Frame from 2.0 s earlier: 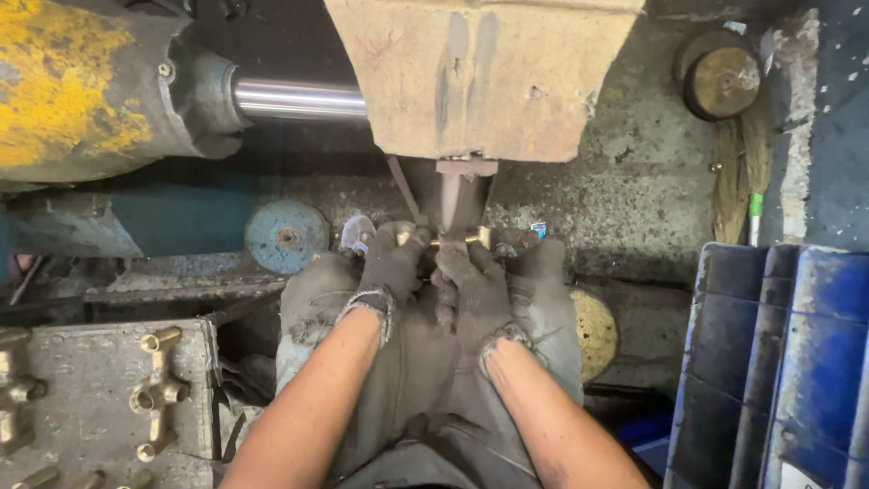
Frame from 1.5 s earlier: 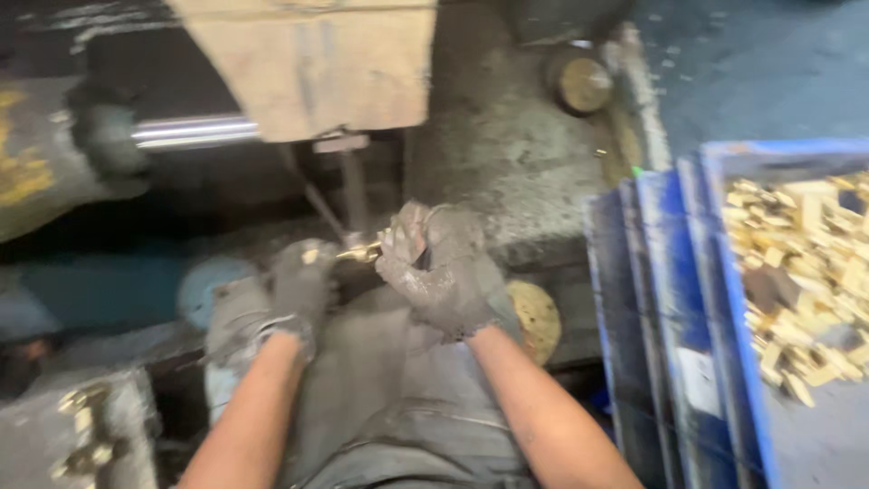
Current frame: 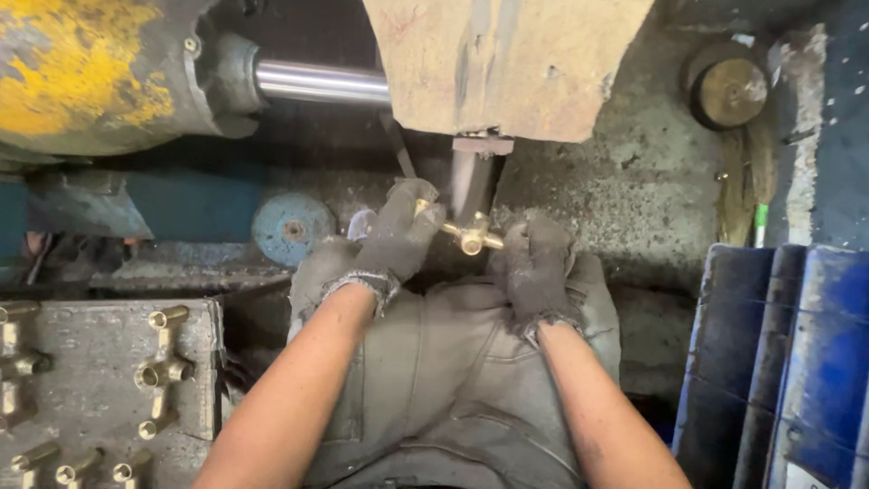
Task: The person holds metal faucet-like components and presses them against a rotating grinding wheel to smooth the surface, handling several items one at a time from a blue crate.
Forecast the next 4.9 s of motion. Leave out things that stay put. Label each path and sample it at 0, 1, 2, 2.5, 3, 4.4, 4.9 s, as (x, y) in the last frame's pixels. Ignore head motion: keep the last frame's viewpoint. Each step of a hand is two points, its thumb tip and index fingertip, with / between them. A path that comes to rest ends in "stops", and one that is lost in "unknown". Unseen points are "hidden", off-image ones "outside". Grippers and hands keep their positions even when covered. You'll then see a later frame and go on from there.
brass faucet body: (471, 236) (475, 234) (459, 242) (473, 232) (468, 235) (447, 245) (452, 243)
left hand: (436, 212)/(431, 195) (439, 201)/(434, 190) (438, 203)/(424, 205) (436, 187)/(437, 185) (434, 186)/(434, 179) (399, 229)/(400, 225) (410, 230)/(417, 235)
right hand: (512, 231)/(515, 239) (520, 226)/(519, 234) (477, 222)/(467, 233) (511, 231)/(501, 233) (507, 240)/(505, 235) (501, 207)/(503, 210) (515, 211)/(517, 193)

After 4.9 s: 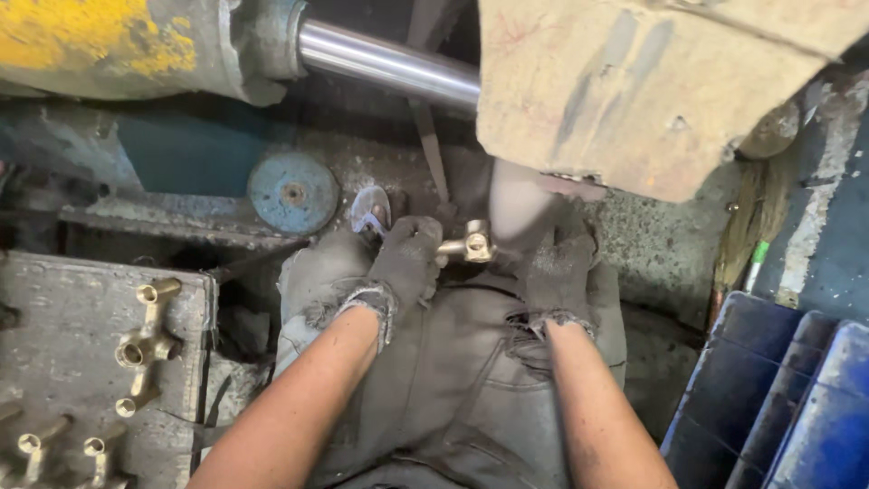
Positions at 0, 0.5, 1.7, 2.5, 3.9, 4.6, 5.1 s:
brass faucet body: (477, 244) (499, 252) (488, 256) (488, 247) (505, 253) (502, 260) (488, 253)
left hand: (437, 225)/(440, 230) (466, 238)/(474, 258) (444, 247)/(443, 233) (476, 256)/(469, 249) (468, 201)/(468, 181) (476, 215)/(490, 215) (468, 223)/(474, 241)
right hand: (548, 222)/(552, 202) (577, 213)/(577, 205) (558, 232)/(558, 224) (514, 213)/(519, 196) (551, 266)/(550, 259) (558, 256)/(560, 255) (543, 228)/(558, 220)

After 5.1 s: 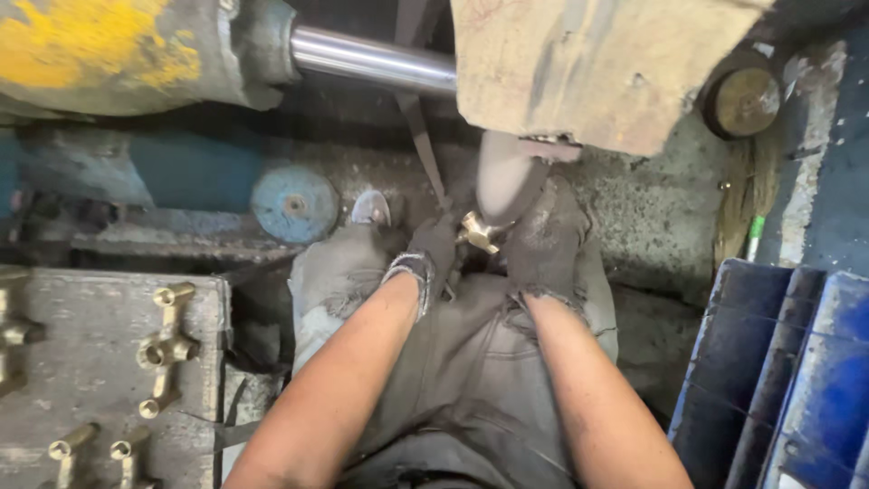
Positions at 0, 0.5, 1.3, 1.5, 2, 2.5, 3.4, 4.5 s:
brass faucet body: (477, 234) (470, 232) (494, 286) (532, 374) (576, 433) (518, 278) (527, 262) (489, 315)
left hand: (456, 208)/(464, 226) (435, 239)/(427, 226) (441, 281)/(444, 256) (474, 351)/(484, 310) outside/(554, 400) (483, 253)/(480, 231) (482, 238)/(474, 210) (460, 296)/(449, 267)
right hand: (525, 203)/(539, 195) (522, 200)/(525, 182) (598, 297)/(591, 263) (686, 423)/(653, 355) (630, 408)/(618, 358) (567, 284)/(564, 275) (569, 257)/(564, 249) (717, 313)/(762, 287)

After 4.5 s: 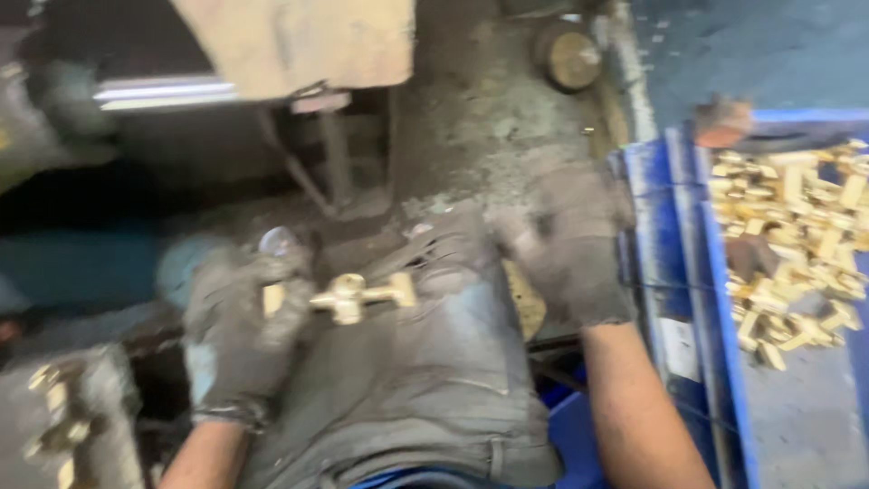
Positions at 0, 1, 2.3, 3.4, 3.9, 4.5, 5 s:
brass faucet body: (346, 297) (341, 229) (355, 269) (351, 235) (347, 236) (339, 232) (350, 236)
brown polishing compound block: (722, 121) (341, 220) (712, 124) hidden hidden hidden hidden
left hand: (309, 289)/(292, 267) (322, 220)/(314, 219) (312, 259)/(309, 240) (300, 189)/(306, 186) (290, 201)/(306, 201) (300, 240)/(320, 238) (335, 253)/(315, 246)
right hand: (519, 218)/(544, 185) (319, 243)/(344, 235) (632, 152)/(660, 133) (379, 228)/(373, 218) (386, 216)/(383, 226) (371, 163)/(369, 164) (353, 212)/(357, 218)

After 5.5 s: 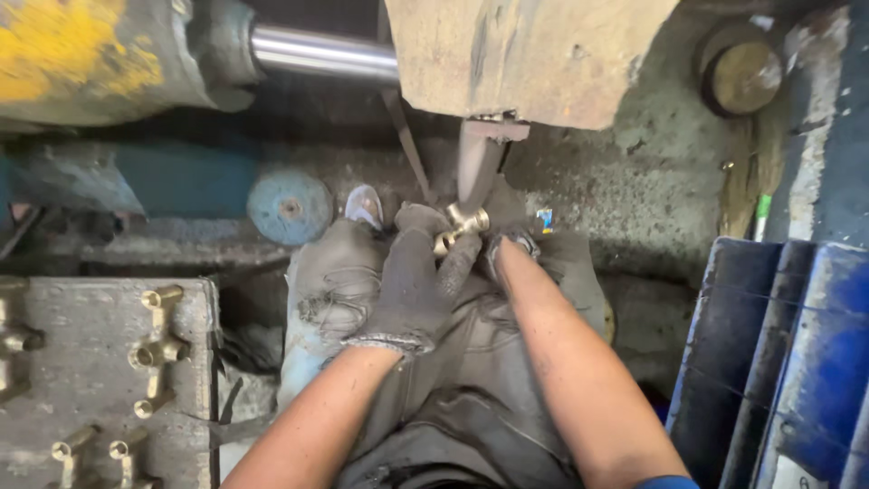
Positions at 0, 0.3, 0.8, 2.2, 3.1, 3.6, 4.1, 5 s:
brass faucet body: (467, 223) (486, 316) (479, 240) (487, 228) (454, 220) (454, 213) (476, 351) (461, 270)
left hand: (471, 244)/(449, 231) (435, 344)/(435, 298) (433, 186)/(442, 178) (443, 189)/(440, 196) (405, 195)/(420, 207) (413, 191)/(415, 211) (417, 296)/(455, 317) (397, 264)/(427, 259)
right hand: (446, 205)/(446, 211) (522, 291)/(526, 278) (527, 238)/(517, 241) (528, 214)/(526, 208) (514, 201)/(516, 206) (512, 192)/(504, 181) (558, 384)/(563, 344) (538, 239)/(524, 230)

